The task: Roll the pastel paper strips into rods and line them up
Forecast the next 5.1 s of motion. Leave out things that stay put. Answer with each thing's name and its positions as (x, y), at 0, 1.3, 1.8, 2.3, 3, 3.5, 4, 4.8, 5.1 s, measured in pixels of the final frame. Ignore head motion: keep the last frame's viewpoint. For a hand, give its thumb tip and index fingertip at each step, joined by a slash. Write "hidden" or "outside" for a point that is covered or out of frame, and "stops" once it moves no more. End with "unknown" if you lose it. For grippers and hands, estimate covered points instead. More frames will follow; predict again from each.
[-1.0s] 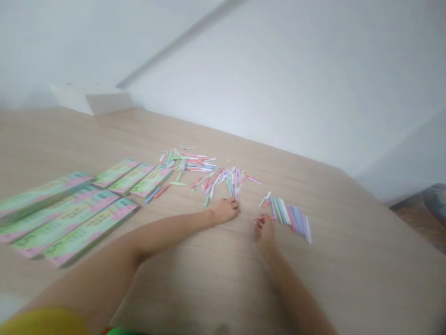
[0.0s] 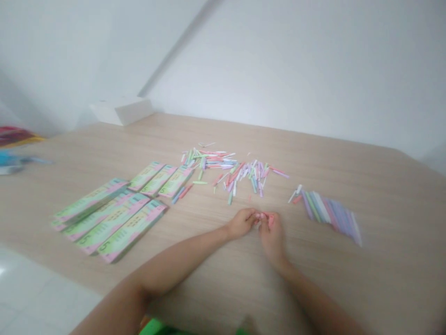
pale pink paper rod: (263, 216) (257, 226) (256, 227) (251, 226) (252, 226) (262, 221) (265, 220) (256, 221) (252, 224)
left hand: (259, 214)/(257, 223) (248, 227)/(247, 234) (247, 229)/(246, 235) unknown

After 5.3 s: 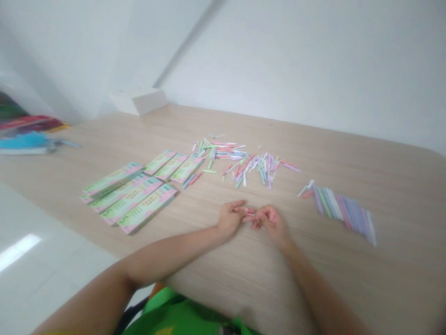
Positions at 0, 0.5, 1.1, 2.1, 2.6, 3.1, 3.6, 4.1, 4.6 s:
pale pink paper rod: (258, 214) (257, 215) (271, 224) (255, 227) (252, 224) (274, 230) (283, 237) (296, 220) hidden
left hand: (250, 209)/(246, 201) (249, 210)/(245, 201) (252, 216)/(247, 210) (254, 229)/(258, 213) (254, 204)/(244, 199) (216, 166)/(215, 166) (219, 165)/(217, 165) (224, 158)/(226, 159) (237, 167)/(232, 167)
right hand: (259, 211)/(260, 216) (252, 215)/(253, 217) (277, 207)/(262, 213) (257, 224)/(261, 220) (251, 227)/(246, 221) (279, 222)/(263, 224) (287, 229)/(276, 235) (297, 215)/(292, 214) unknown

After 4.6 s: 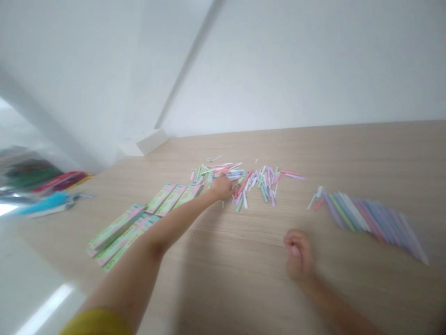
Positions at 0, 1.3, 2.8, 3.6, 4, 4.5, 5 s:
pale pink paper rod: hidden (285, 237) (260, 252) (258, 266) (253, 262) (271, 255) (293, 246)
left hand: (235, 188)/(230, 189) (230, 188)/(227, 192) (244, 253)/(254, 252) (247, 261)/(256, 265) (243, 257)/(251, 256) (289, 271)/(254, 219) (250, 202)/(228, 173)

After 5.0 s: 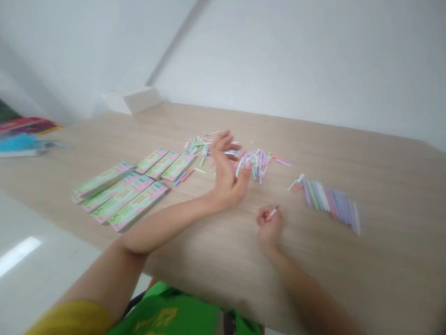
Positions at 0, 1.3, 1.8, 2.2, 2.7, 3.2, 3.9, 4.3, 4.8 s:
pale pink paper rod: (272, 213) hidden (278, 214) (273, 218) (266, 204) (256, 209) (223, 191) stops
left hand: (252, 165)/(237, 137) (208, 163)/(213, 165) (217, 172)/(217, 177) (218, 173)/(219, 176) (227, 197)/(226, 197) (225, 205)/(226, 207) (218, 184)/(218, 185) (224, 189)/(224, 188) (224, 184)/(226, 186)

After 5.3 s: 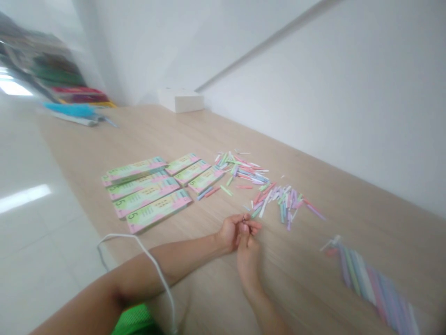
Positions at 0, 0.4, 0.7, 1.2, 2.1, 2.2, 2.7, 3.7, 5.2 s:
pale pink paper rod: (245, 224) (243, 228) (241, 230) (241, 231) (251, 236) (253, 236) (255, 244) (272, 246) (257, 302)
left hand: (248, 218)/(248, 221) (245, 221)/(244, 224) (244, 221)/(243, 226) (243, 221)/(242, 227) (257, 233)/(252, 237) (258, 233)/(252, 236) (246, 231)/(243, 241) outside outside
right hand: (245, 226)/(236, 230) (243, 229)/(233, 233) (242, 231)/(232, 236) (242, 232)/(230, 241) (255, 230)/(247, 254) (259, 229)/(248, 253) (268, 235)/(248, 258) (282, 240)/(260, 256) (258, 290)/(249, 334)

